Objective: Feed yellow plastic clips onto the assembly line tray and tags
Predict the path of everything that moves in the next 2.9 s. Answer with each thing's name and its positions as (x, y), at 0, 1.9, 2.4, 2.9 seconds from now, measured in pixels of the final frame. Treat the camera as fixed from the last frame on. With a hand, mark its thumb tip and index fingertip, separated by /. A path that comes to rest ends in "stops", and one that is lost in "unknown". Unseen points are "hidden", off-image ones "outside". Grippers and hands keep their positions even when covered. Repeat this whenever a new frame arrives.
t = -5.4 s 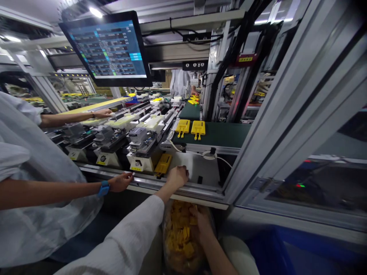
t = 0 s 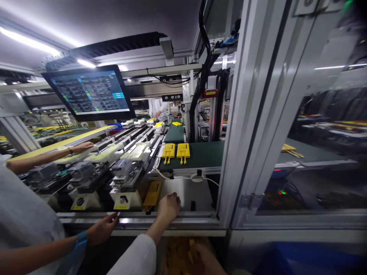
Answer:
right hand: (190, 245)/(188, 238) (186, 244)/(189, 234) (187, 244)/(188, 234) (190, 243)/(190, 230)

